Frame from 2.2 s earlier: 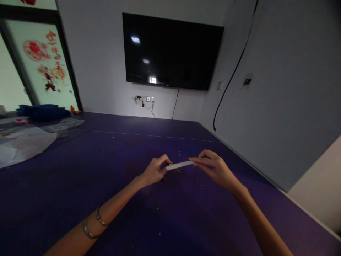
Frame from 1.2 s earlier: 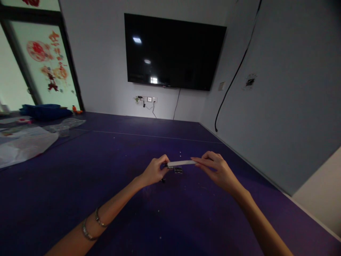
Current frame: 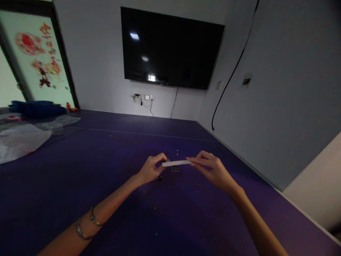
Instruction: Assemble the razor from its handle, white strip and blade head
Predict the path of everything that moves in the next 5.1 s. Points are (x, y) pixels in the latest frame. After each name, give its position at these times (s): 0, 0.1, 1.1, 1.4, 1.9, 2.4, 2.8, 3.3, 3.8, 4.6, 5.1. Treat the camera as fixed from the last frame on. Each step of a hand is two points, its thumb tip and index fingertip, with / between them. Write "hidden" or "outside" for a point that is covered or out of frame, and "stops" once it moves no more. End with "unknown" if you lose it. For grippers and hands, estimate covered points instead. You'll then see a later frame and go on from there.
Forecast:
white toothbrush-like strip: (185, 162) (185, 162) (188, 161) (191, 161) (186, 162) (186, 158) (190, 166) (186, 162) (186, 165) (187, 163) (182, 170)
right hand: (194, 164)/(187, 157) (195, 164)/(188, 157) (196, 163)/(188, 157) (197, 164)/(190, 158) (194, 166)/(187, 159) (194, 164)/(187, 156) (197, 172)/(189, 165) (192, 168)/(185, 161) (194, 170)/(185, 163) (193, 168)/(185, 161) (192, 173)/(182, 165)

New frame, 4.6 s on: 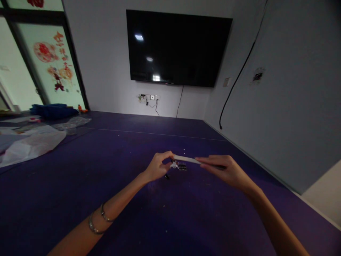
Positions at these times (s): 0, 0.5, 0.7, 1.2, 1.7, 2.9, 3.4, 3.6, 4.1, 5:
white toothbrush-like strip: (196, 161) (191, 168) (195, 163) (197, 168) (199, 163) (197, 161) (201, 147) (196, 149) (188, 161) (187, 166)
black and silver razor handle: (168, 165) (166, 164) (168, 165) (167, 165) (168, 165) (169, 166) (169, 161) (166, 156) stops
left hand: (176, 163)/(178, 163) (177, 164)/(177, 164) (176, 164)/(178, 164) (177, 164)/(176, 164) (177, 164)/(176, 164) (177, 165)/(177, 164) (177, 157)/(173, 158) (173, 154)/(171, 156) (168, 150)/(171, 155) (170, 152)/(173, 156)
right hand: (203, 167)/(194, 160) (201, 171)/(191, 164) (202, 169)/(193, 161) (205, 172)/(196, 165) (206, 169)/(197, 163) (203, 166)/(194, 159) (203, 154)/(201, 143) (199, 155)/(195, 146) (190, 165)/(187, 157) (189, 172)/(185, 163)

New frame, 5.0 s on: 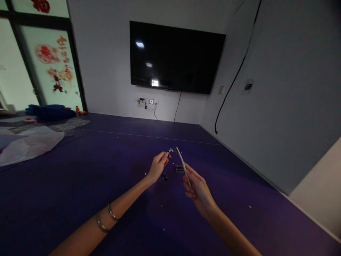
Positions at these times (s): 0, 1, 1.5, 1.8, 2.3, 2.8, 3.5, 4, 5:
white toothbrush-like strip: (184, 167) (185, 170) (186, 171) (186, 172) (185, 174) (186, 175) (194, 166) (192, 154) (188, 163)
left hand: (168, 154)/(171, 158) (169, 155)/(172, 159) (169, 155)/(172, 159) (170, 156)/(172, 160) (172, 158)/(174, 161) (173, 160)/(175, 162) (173, 162)/(171, 161) (169, 158)/(172, 157) (170, 161)/(174, 161)
right hand: (186, 172)/(182, 165) (187, 176)/(184, 167) (188, 176)/(184, 168) (188, 177)/(184, 169) (187, 179)/(184, 170) (188, 180)/(185, 171) (194, 171)/(191, 165) (192, 158)/(190, 156) (189, 164)/(186, 164)

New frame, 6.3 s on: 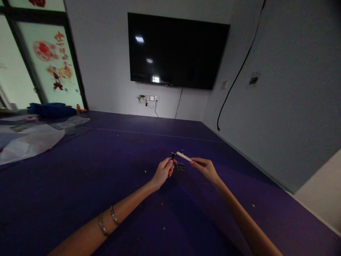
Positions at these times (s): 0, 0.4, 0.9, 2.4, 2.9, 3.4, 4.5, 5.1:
white toothbrush-like strip: (190, 159) (190, 160) (191, 161) (194, 159) (192, 162) (179, 173) (177, 179) (176, 179)
right hand: (192, 162)/(189, 161) (191, 163)/(188, 162) (191, 163)/(189, 161) (199, 163)/(192, 159) (196, 164)/(191, 163) (178, 165)/(176, 172) (177, 172)/(174, 178) (176, 172)/(173, 177)

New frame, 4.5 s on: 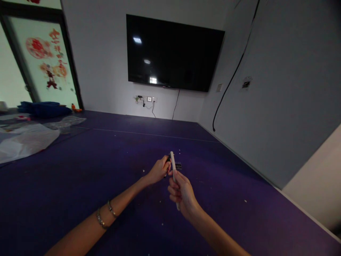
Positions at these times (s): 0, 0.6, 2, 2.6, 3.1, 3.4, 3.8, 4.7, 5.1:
white toothbrush-like strip: (175, 176) (174, 177) (176, 179) (180, 178) (178, 181) (184, 172) (188, 152) (184, 156) (184, 157)
right hand: (175, 170)/(172, 176) (174, 170)/(171, 175) (176, 172)/(173, 177) (180, 172)/(177, 177) (178, 174)/(175, 179) (182, 167)/(181, 173) (188, 154)/(188, 158) (185, 156)/(181, 157) (185, 158)/(180, 158)

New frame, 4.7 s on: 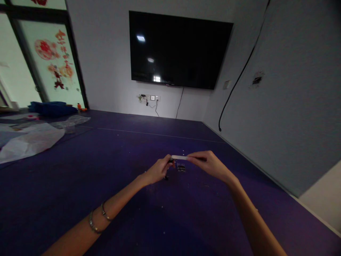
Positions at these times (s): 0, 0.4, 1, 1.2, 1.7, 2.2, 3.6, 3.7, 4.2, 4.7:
white toothbrush-like strip: (188, 159) (188, 160) (190, 156) (189, 156) (186, 158) (184, 161) (188, 159) (186, 161) (190, 158) (194, 154)
black and silver razor handle: (168, 164) (168, 165) (169, 169) (171, 171) (172, 176) (172, 177) (173, 177) (174, 177) (172, 175) (171, 172)
left hand: (173, 163)/(175, 165) (172, 163)/(174, 165) (174, 163)/(174, 166) (175, 166)/(175, 168) (176, 171)/(176, 172) (176, 171)/(176, 172) (178, 171)/(177, 173) (179, 171)/(177, 173) (177, 169)/(176, 170) (176, 166)/(175, 167)
right hand: (190, 159)/(184, 160) (189, 162)/(184, 161) (191, 156)/(186, 156) (189, 156)/(185, 156) (187, 158)/(183, 157) (185, 161)/(181, 162) (189, 159)/(186, 159) (188, 161)/(185, 162) (190, 159)/(187, 159) (193, 157)/(191, 155)

